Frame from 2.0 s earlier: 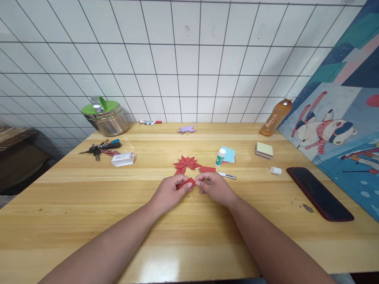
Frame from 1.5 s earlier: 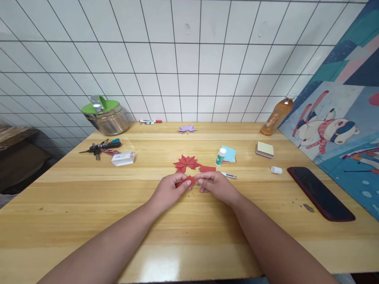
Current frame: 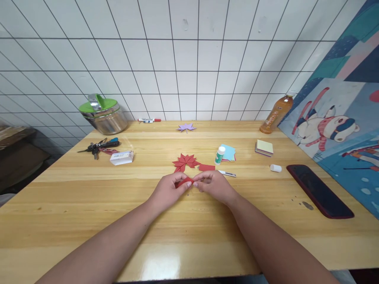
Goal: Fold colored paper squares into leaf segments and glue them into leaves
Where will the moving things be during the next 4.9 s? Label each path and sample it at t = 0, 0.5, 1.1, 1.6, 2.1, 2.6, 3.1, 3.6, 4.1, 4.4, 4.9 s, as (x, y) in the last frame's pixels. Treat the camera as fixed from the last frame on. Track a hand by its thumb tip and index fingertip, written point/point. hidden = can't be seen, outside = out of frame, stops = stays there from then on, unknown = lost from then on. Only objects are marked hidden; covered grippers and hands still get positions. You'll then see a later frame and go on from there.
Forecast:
small red paper piece: (186, 181) (186, 181) (187, 181) (187, 182) (188, 186) (188, 187) (188, 191) (188, 192) (189, 193) (188, 190) (189, 193)
right hand: (194, 184)/(193, 183) (195, 183)/(194, 184) (192, 186)/(194, 184) (195, 183)/(194, 184) (193, 185)/(195, 186) (194, 185)/(196, 186) (195, 184)/(192, 183) (194, 185)/(194, 187) (196, 184)/(196, 185) (196, 179)/(192, 175) (197, 182)/(192, 183)

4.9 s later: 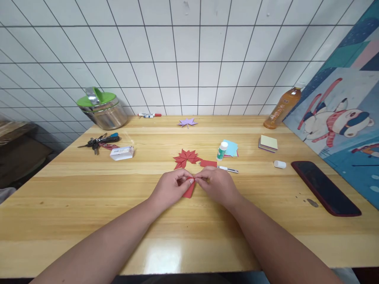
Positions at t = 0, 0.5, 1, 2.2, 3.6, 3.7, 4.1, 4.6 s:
small red paper piece: (190, 189) (192, 188) (193, 194) (198, 192) (196, 192) stops
left hand: (192, 180)/(193, 181) (192, 181)/(193, 182) (195, 184)/(196, 187) (192, 183)/(195, 186) (191, 187)/(193, 189) stops
right hand: (198, 178)/(193, 179) (198, 182)/(199, 183) (195, 186)/(200, 188) (198, 185)/(198, 188) stops

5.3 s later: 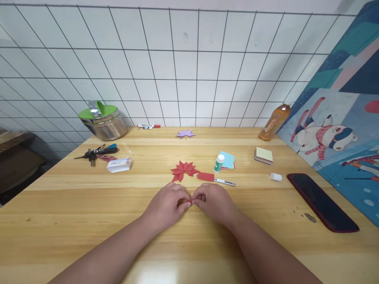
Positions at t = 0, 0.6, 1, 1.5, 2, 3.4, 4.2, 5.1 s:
small red paper piece: (191, 201) (188, 188) (190, 193) (193, 201) (191, 192) (187, 193) stops
green and white glue stick: (219, 163) (219, 163) (219, 163) (219, 163) (219, 163) (205, 183) (192, 184) (194, 184)
left hand: (190, 202)/(189, 205) (187, 188)/(186, 193) (191, 195)/(188, 198) (191, 204)/(191, 203) (191, 196)/(192, 199) (181, 192)/(185, 195) (182, 188)/(181, 193) (183, 188)/(182, 193)
right hand: (197, 200)/(195, 202) (193, 190)/(190, 183) (194, 192)/(192, 193) (197, 196)/(195, 199) (194, 194)/(195, 197) (202, 181)/(202, 180) (186, 184)/(193, 187) (186, 184)/(192, 187)

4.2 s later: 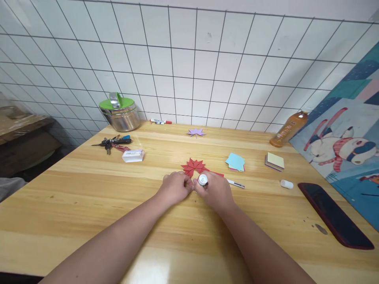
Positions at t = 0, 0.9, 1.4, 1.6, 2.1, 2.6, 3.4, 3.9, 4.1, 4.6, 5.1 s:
small red paper piece: (194, 187) (195, 190) (198, 189) (199, 184) (198, 183) (197, 181) (202, 190) (197, 183) (194, 178) (196, 182) (197, 183)
green and white glue stick: (203, 181) (204, 182) (233, 166) (248, 160) (259, 158) (256, 165) stops
left hand: (192, 185)/(190, 189) (192, 185)/(191, 189) (192, 187)/(193, 190) (194, 183)/(194, 185) (199, 186)/(198, 184) (197, 182)/(197, 179) (199, 192)/(205, 193) (199, 183)/(198, 188) (194, 175)/(193, 177) (198, 179)/(196, 180) (198, 180)/(197, 182)
right hand: (196, 181)/(203, 184) (197, 181)/(202, 184) (231, 165)/(232, 162) (247, 162)/(254, 160) (254, 160)/(251, 157) (249, 169)/(256, 165) (207, 185)/(207, 192) (206, 183)/(206, 181) (196, 192)/(197, 186) (198, 185)/(196, 191) (197, 187)/(196, 192)

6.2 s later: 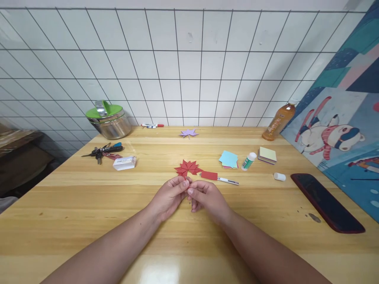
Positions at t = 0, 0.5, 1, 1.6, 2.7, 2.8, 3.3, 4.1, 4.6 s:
left hand: (189, 182)/(191, 182) (191, 183)/(194, 182) (192, 185)/(194, 191) (191, 182)/(189, 188) (193, 190)/(194, 192) (193, 191)/(194, 192) (191, 182)/(192, 186) (193, 187)/(197, 189) (195, 187)/(195, 184)
right hand: (188, 190)/(188, 193) (190, 187)/(191, 192) (192, 190)/(191, 198) (187, 188)/(186, 192) (194, 192)/(192, 205) (196, 193)/(195, 205) (193, 191)/(191, 185) (197, 185)/(195, 181) (197, 187)/(197, 189)

